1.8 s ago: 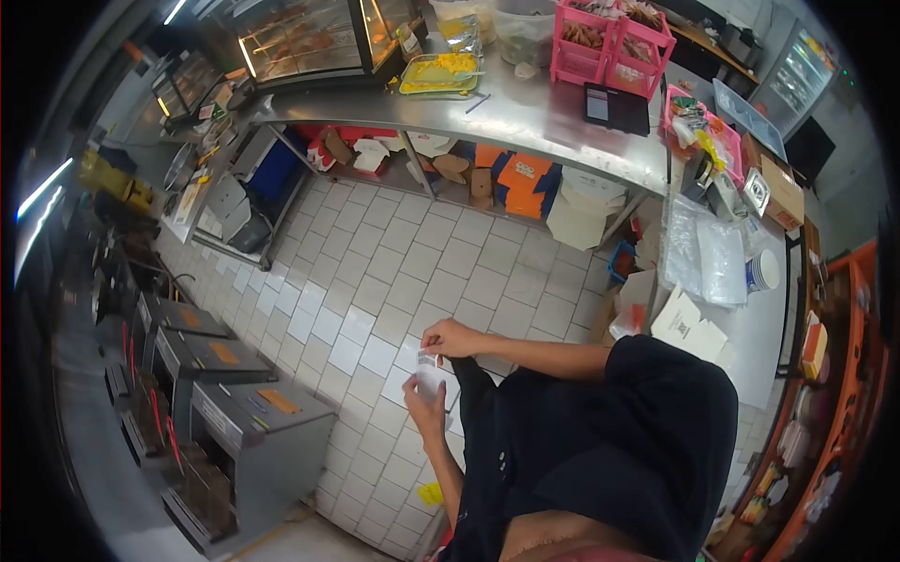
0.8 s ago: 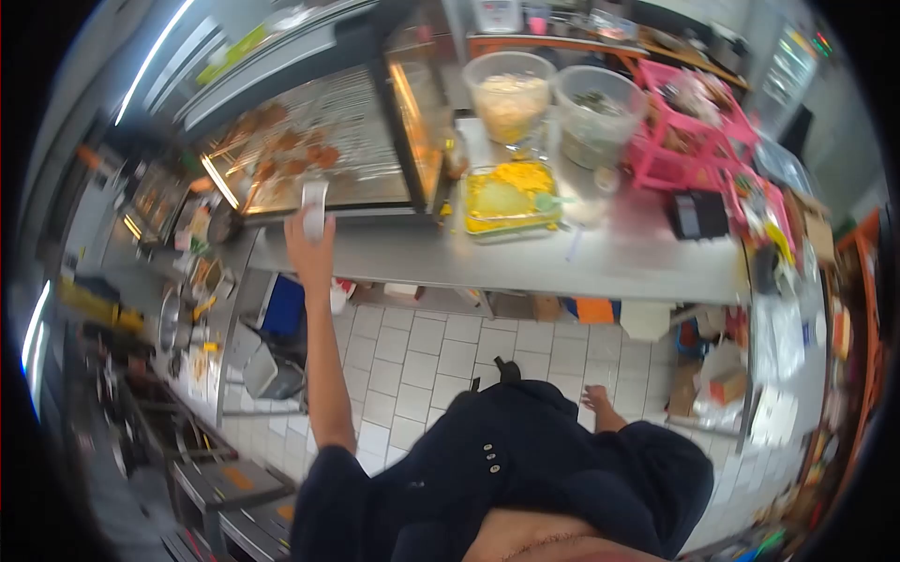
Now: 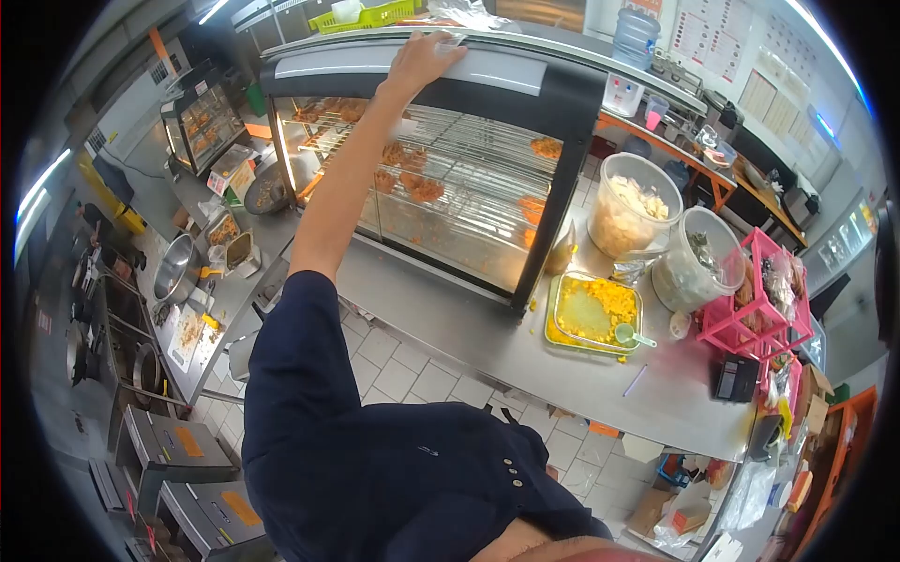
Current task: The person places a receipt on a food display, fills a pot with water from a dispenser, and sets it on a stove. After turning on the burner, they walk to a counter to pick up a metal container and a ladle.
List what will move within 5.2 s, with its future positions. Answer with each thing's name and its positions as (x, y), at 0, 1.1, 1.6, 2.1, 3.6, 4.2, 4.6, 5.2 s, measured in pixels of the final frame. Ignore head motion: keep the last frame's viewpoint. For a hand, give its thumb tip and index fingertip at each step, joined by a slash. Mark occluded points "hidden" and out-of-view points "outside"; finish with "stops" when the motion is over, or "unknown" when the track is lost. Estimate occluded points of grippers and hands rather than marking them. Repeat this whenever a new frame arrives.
white paper receipt: (451, 41) (428, 94) (436, 88) (445, 82) (432, 101) (433, 87) (433, 87) hidden
left hand: (466, 51)/(450, 34) (468, 36)/(465, 31) (453, 26)/(457, 17) (446, 35)/(453, 23) (424, 108)/(417, 96) (500, 262)/(495, 257) (525, 540)/(527, 536) (515, 546)/(499, 534)
right hand: (543, 463)/(537, 467) (527, 456)/(522, 459) (526, 470)/(522, 471) unknown

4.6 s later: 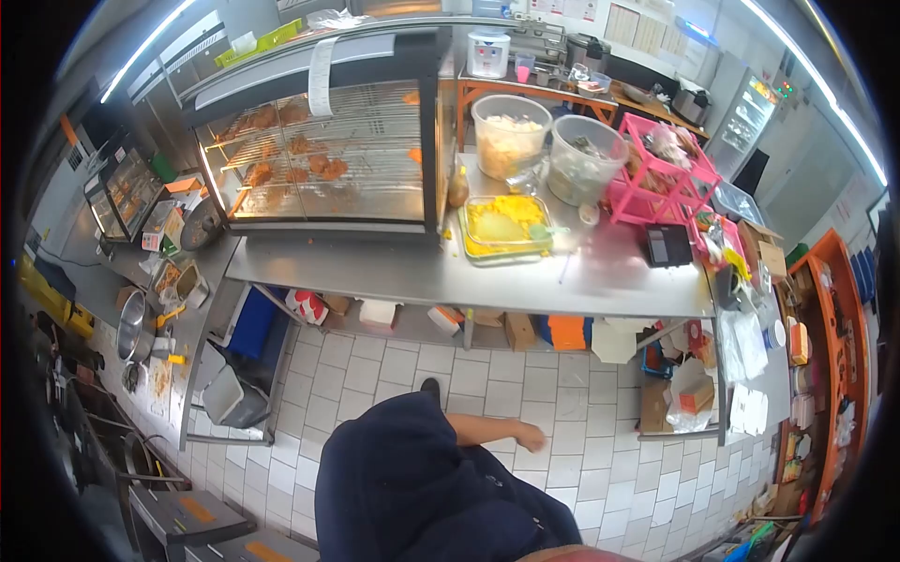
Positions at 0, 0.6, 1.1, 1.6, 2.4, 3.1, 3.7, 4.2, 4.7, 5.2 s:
left hand: (536, 453)/(537, 450) (532, 469)/(512, 466) (718, 505)/(710, 501) (707, 506)/(699, 503) (799, 444)/(795, 444) (772, 381)/(769, 381) (776, 277)/(771, 277) (757, 206)/(754, 209) (704, 164)/(702, 167) (680, 174)/(682, 178)

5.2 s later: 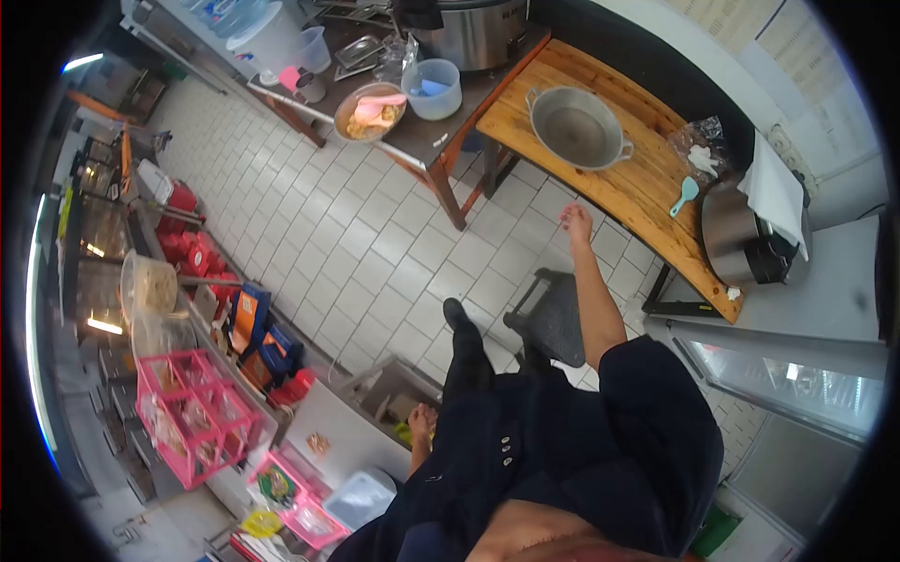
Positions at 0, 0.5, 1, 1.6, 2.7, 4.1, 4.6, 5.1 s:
two-handled metal pot: (577, 128) (577, 128) (576, 127) (523, 96) (238, 134) (228, 99) stops
small clear glass: hidden hidden hidden hidden hidden (259, 72) (241, 68) (241, 68)
left hand: (421, 403)/(428, 407) (457, 140)/(459, 151) (536, 100)/(534, 109) (459, 91)/(464, 97) (212, 170)/(218, 162) (206, 118)/(211, 116) stops
right hand: (576, 207)/(569, 213) (636, 163)/(642, 169) (631, 151)/(626, 154) (607, 98)/(604, 105) (270, 91)/(274, 95) (256, 76)/(265, 70) (240, 60)/(244, 67) (248, 64)/(254, 68)

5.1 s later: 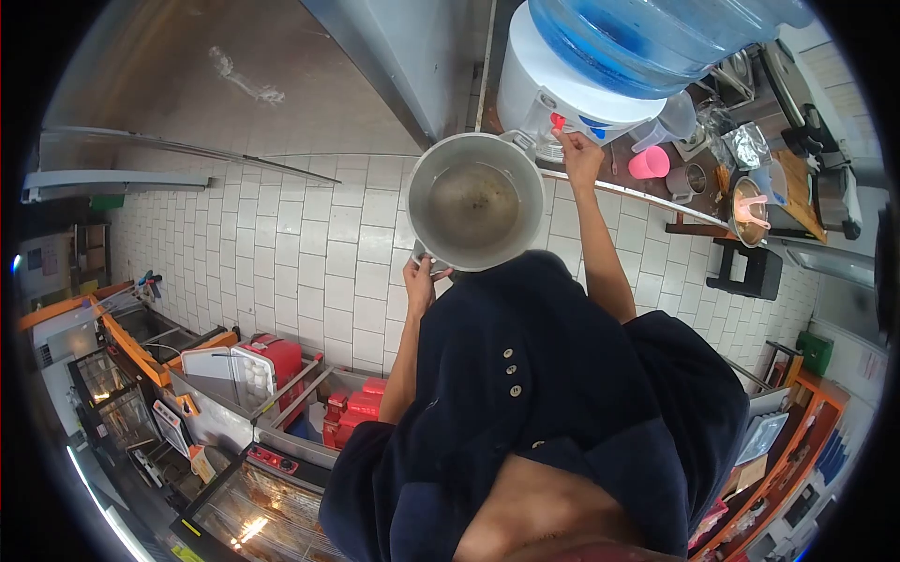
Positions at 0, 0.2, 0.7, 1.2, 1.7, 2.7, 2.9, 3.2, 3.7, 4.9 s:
small clear glass: (550, 146) (550, 146) (550, 146) (550, 146) (550, 146) (550, 141) (551, 140) (539, 159) (518, 178) (552, 138)
left hand: (430, 254)/(437, 250) (431, 250)/(439, 247) (434, 244)/(441, 241) (435, 246)/(442, 243) (437, 249)/(440, 242) (436, 249)/(428, 235) stops
right hand: (559, 133)/(564, 141) (558, 132)/(564, 141) (557, 131)/(564, 140) (557, 131)/(562, 140) (558, 131)/(569, 147) (542, 139)/(567, 126) (542, 140)/(560, 125) (533, 169)/(543, 145) (524, 188)/(513, 167) (547, 121)/(575, 118)

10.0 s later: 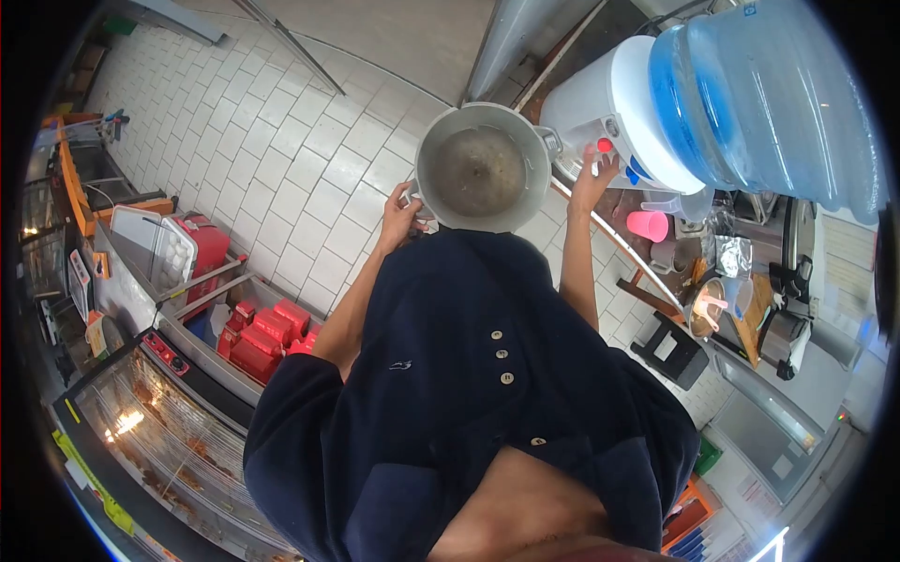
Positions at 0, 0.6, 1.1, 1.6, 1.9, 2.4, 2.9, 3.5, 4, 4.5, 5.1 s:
small clear glass: (588, 159) (578, 160) (578, 160) (578, 160) (578, 160) (578, 160) (578, 160) (586, 156) (542, 177) (583, 169) (585, 159)
right hand: (590, 149)/(613, 155) (593, 152)/(611, 153) (594, 152)/(607, 154) (594, 152)/(604, 152) (594, 152)/(603, 154) (594, 152)/(602, 153) (593, 152)/(602, 152) (573, 158)/(595, 149) (544, 192)/(549, 167) (572, 162)/(593, 153) (570, 156)/(601, 151)

